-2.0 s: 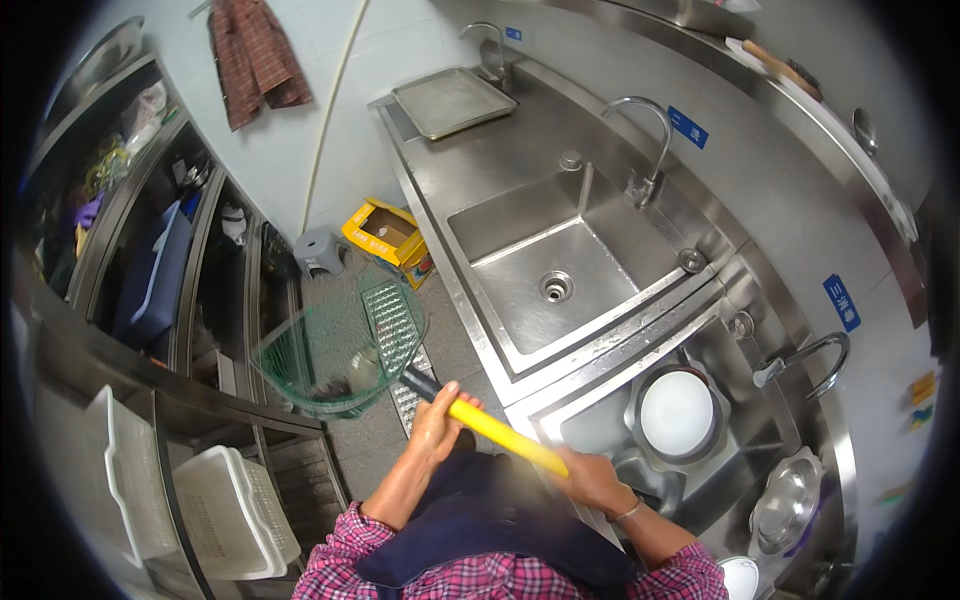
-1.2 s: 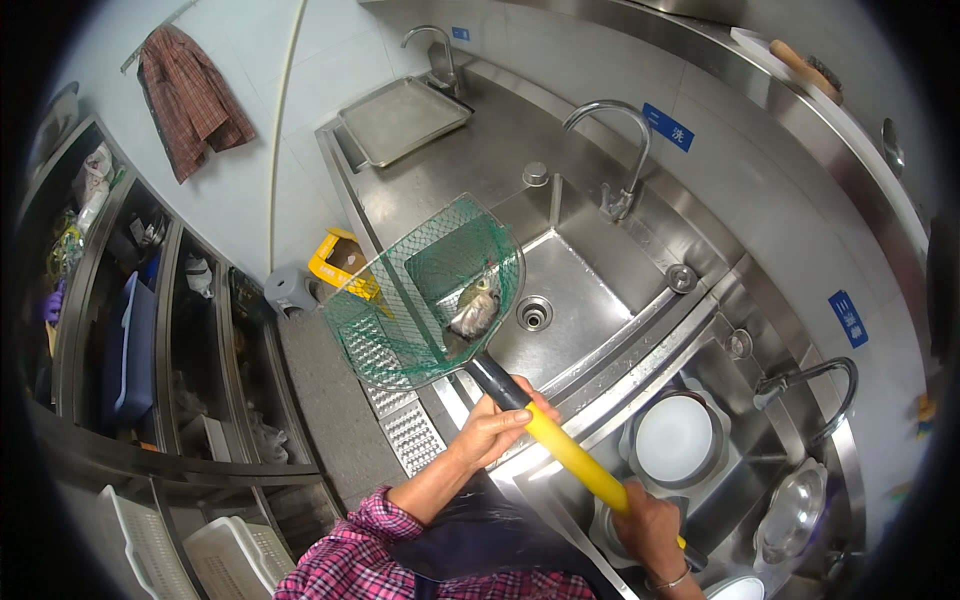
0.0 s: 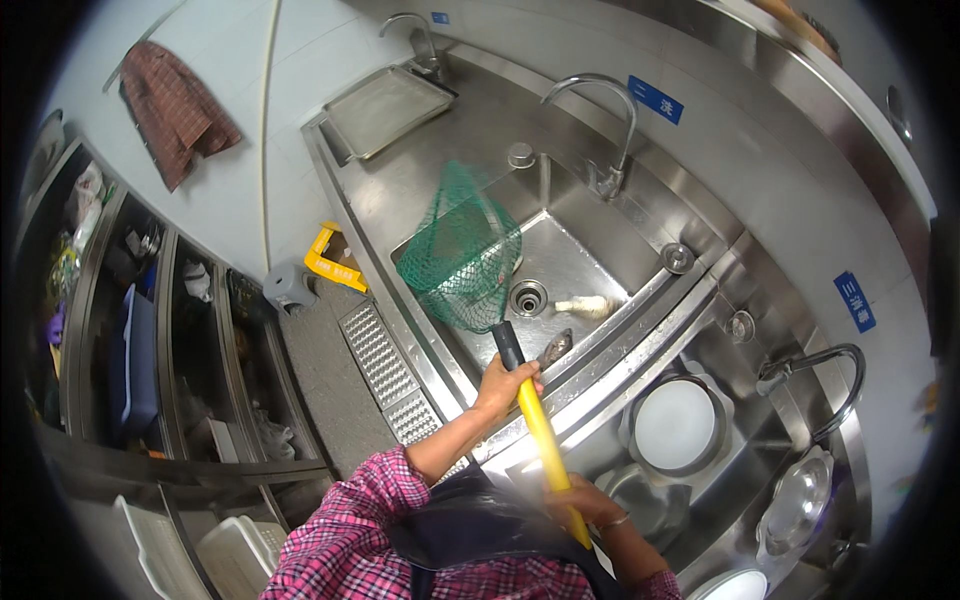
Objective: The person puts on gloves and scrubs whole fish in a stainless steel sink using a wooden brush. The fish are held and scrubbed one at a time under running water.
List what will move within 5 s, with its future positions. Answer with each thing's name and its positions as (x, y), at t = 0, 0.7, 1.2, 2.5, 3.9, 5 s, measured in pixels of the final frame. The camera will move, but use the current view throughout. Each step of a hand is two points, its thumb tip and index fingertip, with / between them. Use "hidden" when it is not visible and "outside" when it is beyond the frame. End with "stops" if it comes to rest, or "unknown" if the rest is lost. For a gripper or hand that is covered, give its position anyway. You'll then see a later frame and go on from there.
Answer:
green fishing net with yellow handle: (504, 336) (333, 447) (343, 514) (325, 483) hidden (305, 502)
left hand: (537, 363)/(525, 362) (410, 485)/(451, 492) (384, 542)/(386, 539) (283, 513)/(278, 503) outside outside
right hand: (546, 499)/(545, 493) (413, 500)/(419, 500) (378, 533)/(390, 538) (478, 535)/(482, 535) outside unknown

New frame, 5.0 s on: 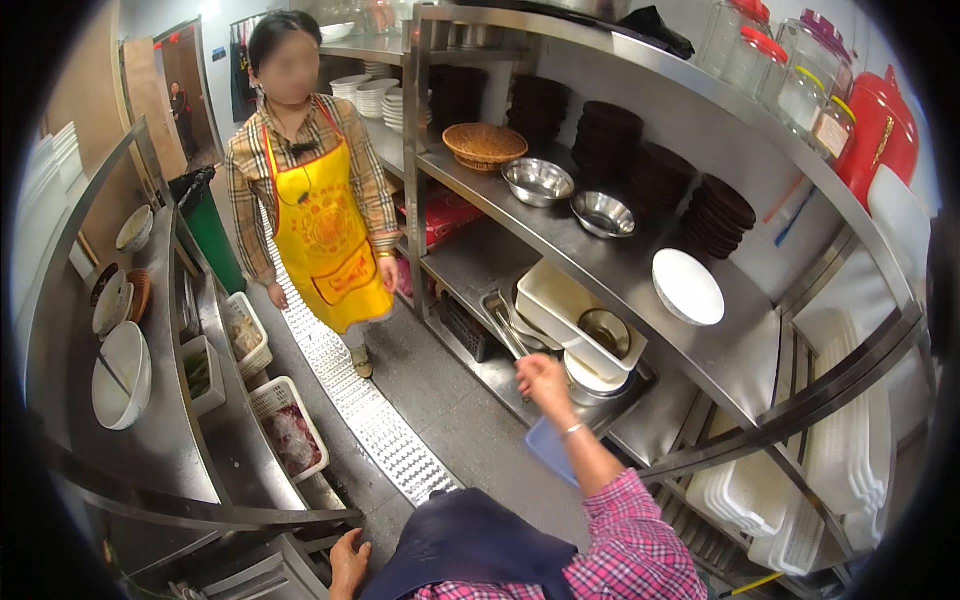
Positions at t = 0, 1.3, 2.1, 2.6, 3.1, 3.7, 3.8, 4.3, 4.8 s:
small stainless steel bowl: (603, 214) (492, 580) hidden hidden hidden hidden hidden hidden hidden
left hand: (370, 547)/(360, 533) outside outside unknown
right hand: (521, 363)/(517, 365) (514, 520)/(511, 514) unknown

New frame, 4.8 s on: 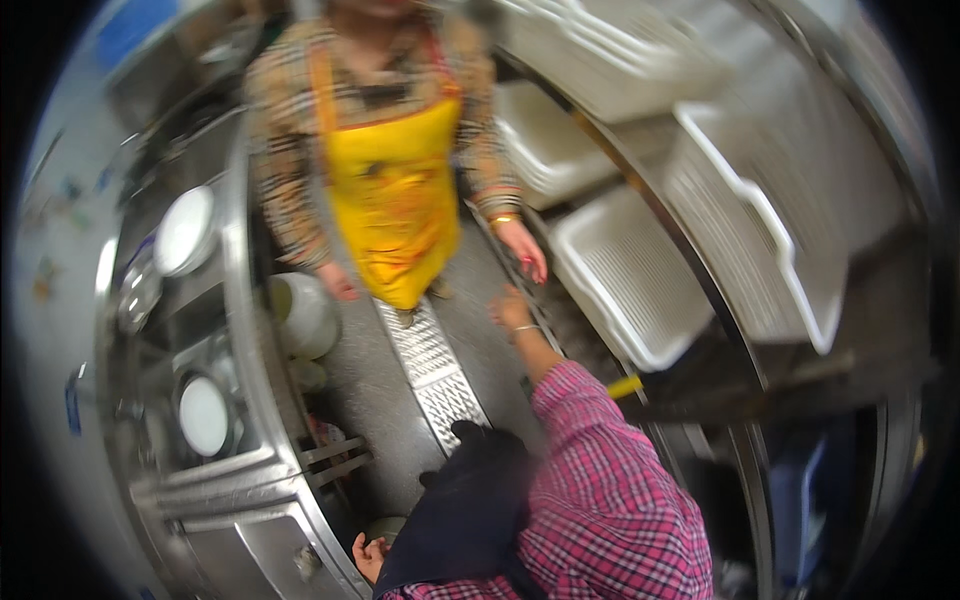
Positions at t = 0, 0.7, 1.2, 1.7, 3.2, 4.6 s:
blue plastic tub: (798, 510) (798, 510) (807, 408) (810, 391) hidden hidden
left hand: (368, 539)/(357, 534) (370, 453)/(378, 459) (541, 439)/(558, 446) (431, 409)/(445, 409) (262, 392)/(269, 386) (275, 451)/(280, 450)
right hand: (494, 301)/(504, 286) (758, 543)/(780, 548) (757, 485)/(775, 472) (732, 430)/(755, 423) (406, 379)/(405, 384) (209, 303)/(210, 305)

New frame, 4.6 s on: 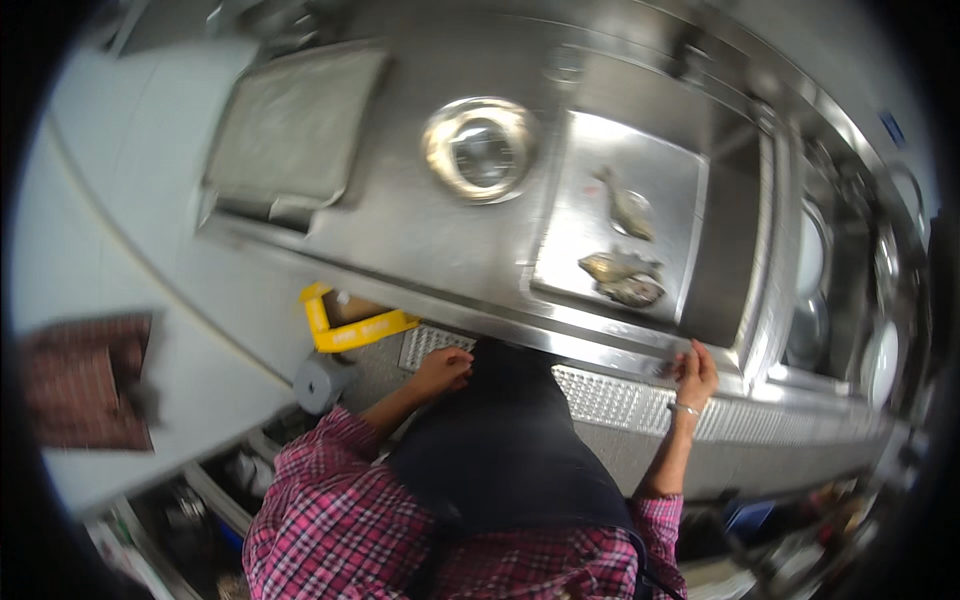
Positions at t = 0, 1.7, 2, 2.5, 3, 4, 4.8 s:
wooden scrubbing brush: hidden hidden hidden (582, 143) (533, 120) stops
left hand: (468, 363)/(472, 360) (454, 258)/(458, 255) (505, 290)/(508, 278) (451, 183)/(468, 193) (451, 244)/(473, 258) (467, 338)/(463, 342) (400, 242)/(398, 237)

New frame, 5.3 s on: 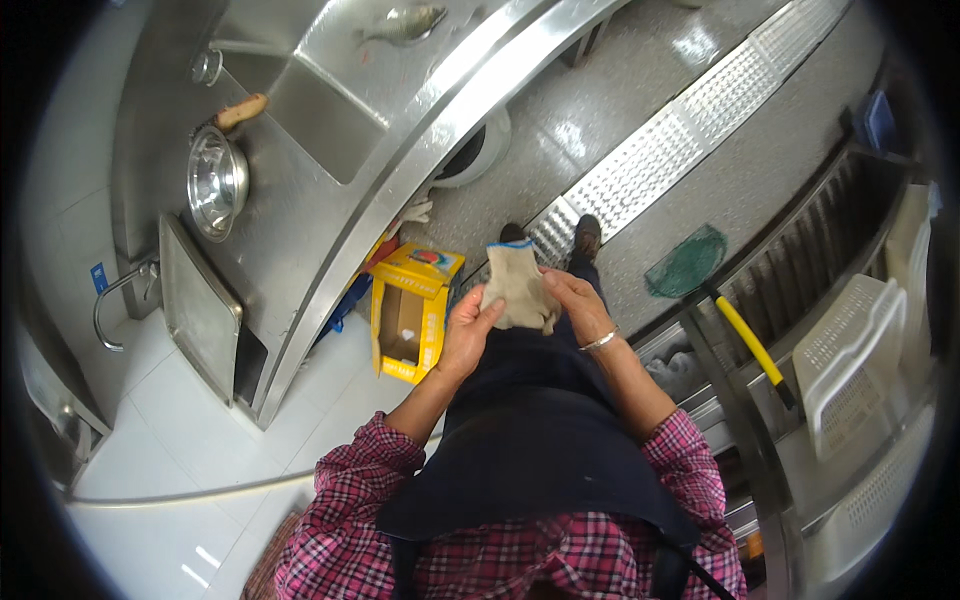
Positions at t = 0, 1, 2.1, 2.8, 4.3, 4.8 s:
left hand: (502, 302)/(508, 285) (624, 257)/(610, 231) (680, 176)/(736, 134) (722, 192)/(771, 124) (858, 235)/(872, 174) (864, 312)/(871, 266)
right hand: (544, 281)/(534, 276) (604, 231)/(604, 232) (556, 249)/(565, 243) (555, 348)/(591, 304) (845, 137)/(836, 91) (835, 159)/(825, 127)

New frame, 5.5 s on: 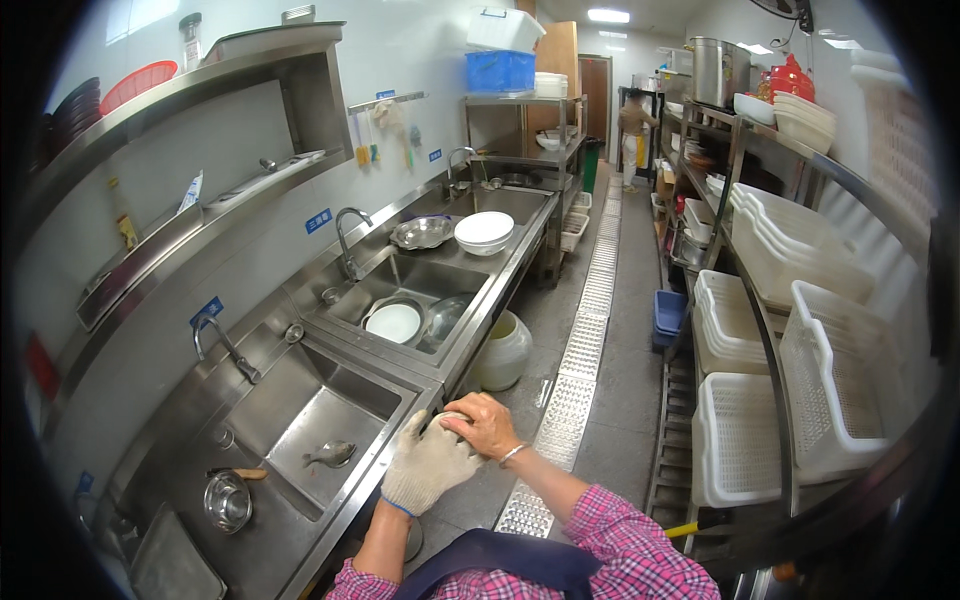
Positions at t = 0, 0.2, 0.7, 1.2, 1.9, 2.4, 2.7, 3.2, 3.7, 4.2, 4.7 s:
wooden scrubbing brush: (240, 472) (240, 472) (240, 472) (240, 472) (240, 472) (240, 472) (240, 472) (240, 472) (276, 446) (343, 414) (323, 419)
left hand: (466, 451)/(462, 424) (410, 415)/(449, 413) (399, 426)/(425, 425) (354, 396)/(367, 387) (403, 411)/(370, 396) (425, 445)/(410, 417) (409, 455)/(400, 431) (244, 521)/(263, 515) (285, 477)/(304, 484) (349, 452)/(327, 468) (341, 447)/(321, 455)
right hand: (446, 422)/(451, 410) (416, 475)/(422, 455) (394, 487)/(389, 482) (409, 451)/(405, 439) (373, 480)/(376, 464) (417, 474)/(416, 469) (384, 479)/(384, 484) (283, 482)/(276, 471) (314, 456)/(308, 447) (362, 431)/(366, 432) (345, 433)/(339, 420)

